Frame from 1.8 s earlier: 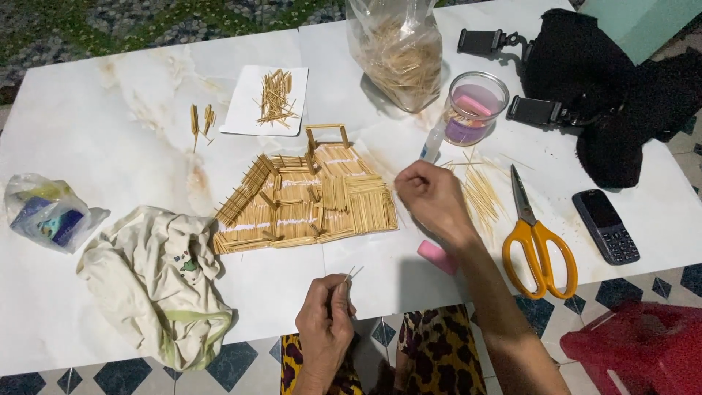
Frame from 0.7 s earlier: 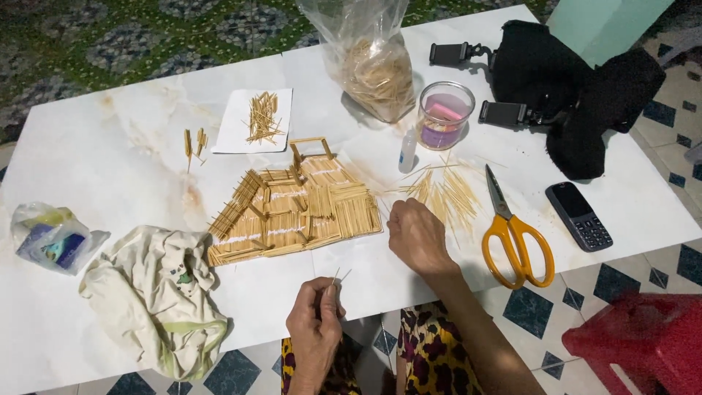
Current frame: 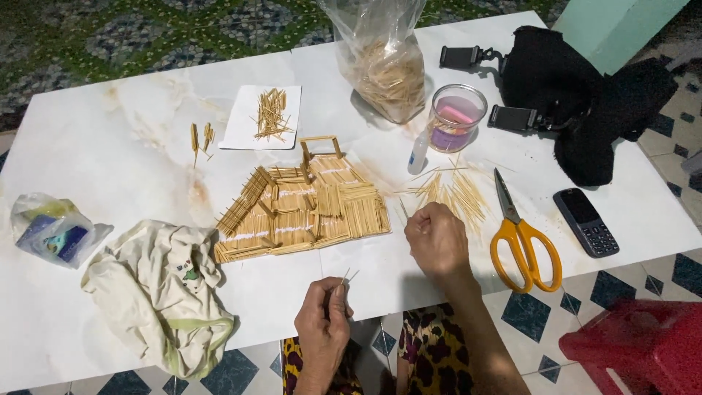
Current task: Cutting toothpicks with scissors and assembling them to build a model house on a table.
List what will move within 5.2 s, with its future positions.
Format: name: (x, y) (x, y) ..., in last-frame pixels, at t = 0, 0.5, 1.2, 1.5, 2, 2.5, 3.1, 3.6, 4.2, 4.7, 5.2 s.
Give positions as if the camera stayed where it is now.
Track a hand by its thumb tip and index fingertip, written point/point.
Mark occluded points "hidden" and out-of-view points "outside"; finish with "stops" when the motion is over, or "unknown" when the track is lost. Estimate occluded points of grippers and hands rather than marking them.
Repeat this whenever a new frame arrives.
thin wooden toothpick: (404, 210) (385, 214) (380, 219) (380, 220) (380, 220) (380, 220) hidden hidden hidden hidden hidden
small bunch of toothpicks: (348, 278) (345, 278) (344, 279) (343, 280) (344, 279) (345, 279) (367, 289) (416, 217) (398, 210) (395, 211) (393, 211)
left hand: (338, 289)/(343, 286) (333, 292)/(341, 289) (332, 292)/(340, 289) (331, 291)/(340, 290) (332, 291)/(341, 289) (332, 291)/(341, 290) (358, 298)/(365, 297) (373, 290)/(371, 278) stops
right hand: (416, 222)/(415, 229) (393, 224)/(392, 224) (389, 230)/(385, 228) (390, 231)/(384, 229) (388, 229)/(384, 231) (385, 230)/(381, 233) (367, 293)/(366, 280) (422, 220)/(418, 212) (405, 199)/(400, 203) (401, 201)/(394, 204) (399, 203)/(393, 204)

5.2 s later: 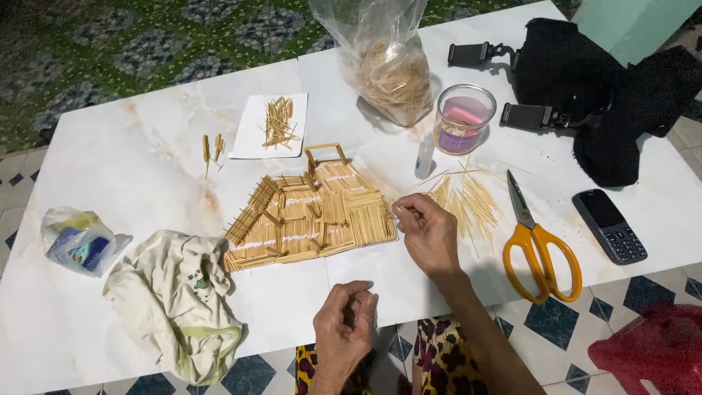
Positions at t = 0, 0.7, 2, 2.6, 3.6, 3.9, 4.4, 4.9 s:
small bunch of toothpicks: (393, 218) (393, 217) (392, 218) (396, 225) (395, 230) (378, 295) (389, 310) (393, 239)
left hand: (370, 298)/(372, 287) (370, 297)/(370, 287) (370, 297)/(370, 287) (367, 299)/(369, 287) (368, 297)/(369, 287) (382, 311)/(385, 295) (358, 332)/(387, 311) (333, 300)/(333, 281)
right hand: (399, 210)/(393, 211) (397, 209)/(392, 209) (397, 209)/(393, 211) (399, 220)/(401, 224) (398, 226)/(398, 232) (387, 287)/(386, 291) (394, 318)/(395, 317) (394, 252)/(391, 253)

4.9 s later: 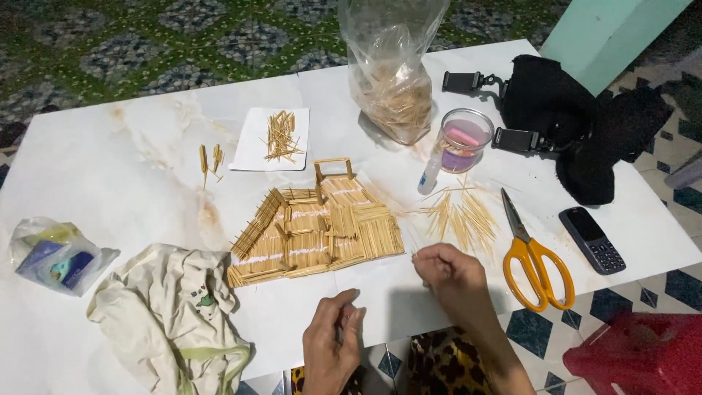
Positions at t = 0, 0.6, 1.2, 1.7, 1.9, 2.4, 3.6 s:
small bunch of toothpicks: (414, 251) (396, 236) (395, 236) (394, 236) (393, 236) (392, 236) (414, 251)
right hand: (415, 264)/(411, 265) (402, 242)/(400, 249) (403, 240)/(399, 246) (399, 241)/(398, 248) (402, 241)/(400, 249) (398, 240)/(397, 249) (419, 258)/(419, 256)

